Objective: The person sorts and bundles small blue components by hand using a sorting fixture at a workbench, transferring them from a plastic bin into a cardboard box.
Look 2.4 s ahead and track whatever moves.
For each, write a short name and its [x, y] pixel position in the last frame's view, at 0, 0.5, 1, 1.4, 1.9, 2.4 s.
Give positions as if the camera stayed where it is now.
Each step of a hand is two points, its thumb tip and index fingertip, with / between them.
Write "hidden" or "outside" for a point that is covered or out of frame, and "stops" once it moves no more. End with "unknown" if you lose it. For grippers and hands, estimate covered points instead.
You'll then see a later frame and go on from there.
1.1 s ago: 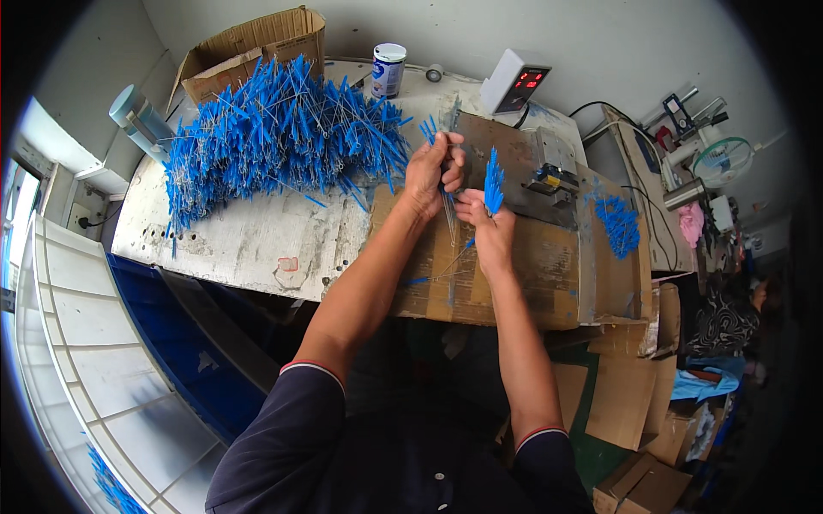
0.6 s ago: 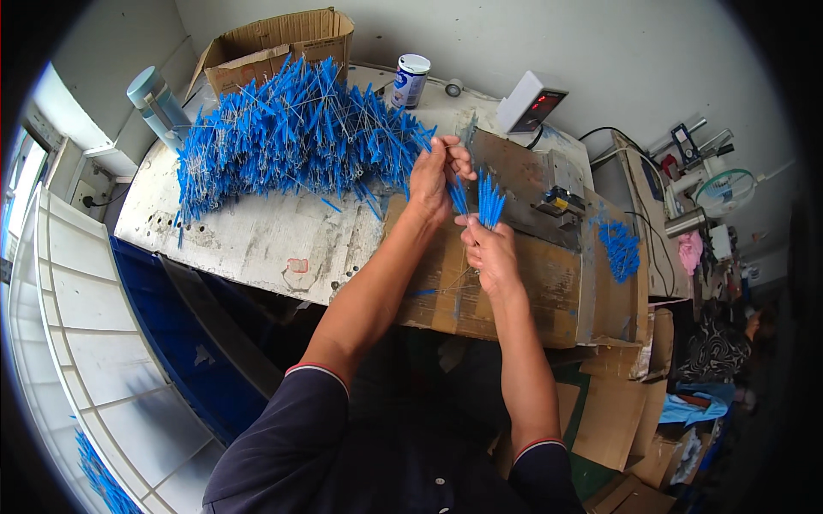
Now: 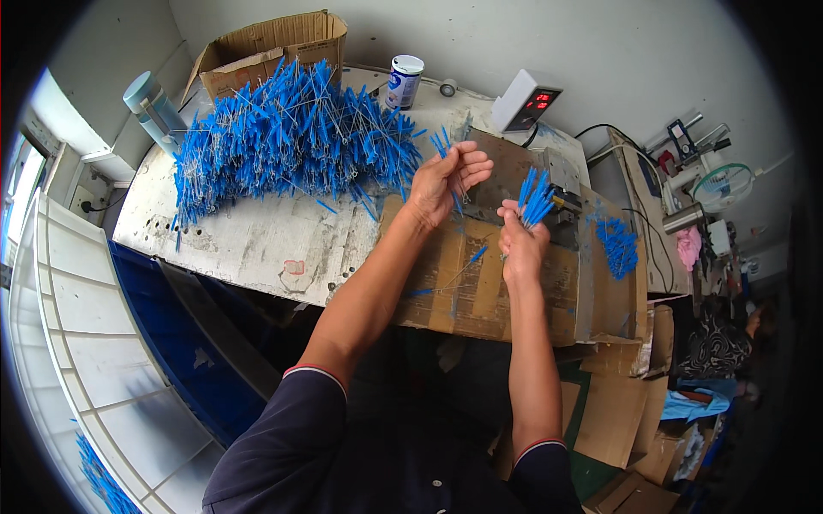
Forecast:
large bundle of blue-tipped wires: [532, 206] [494, 179] [517, 219] [560, 224] [548, 259] [538, 250]
small bunch of blue-tipped wires: [449, 164] [470, 166] hidden hidden hidden hidden
left hand: [452, 144]/[473, 147] [476, 168]/[493, 173] [516, 198]/[526, 169] [511, 244]/[522, 212] [443, 272]/[440, 265] [488, 256]/[484, 248]
right hand: [506, 212]/[504, 207] [473, 191]/[473, 190] [500, 213]/[493, 210] [536, 219]/[532, 211] [530, 255]/[533, 252] [519, 247]/[511, 241]

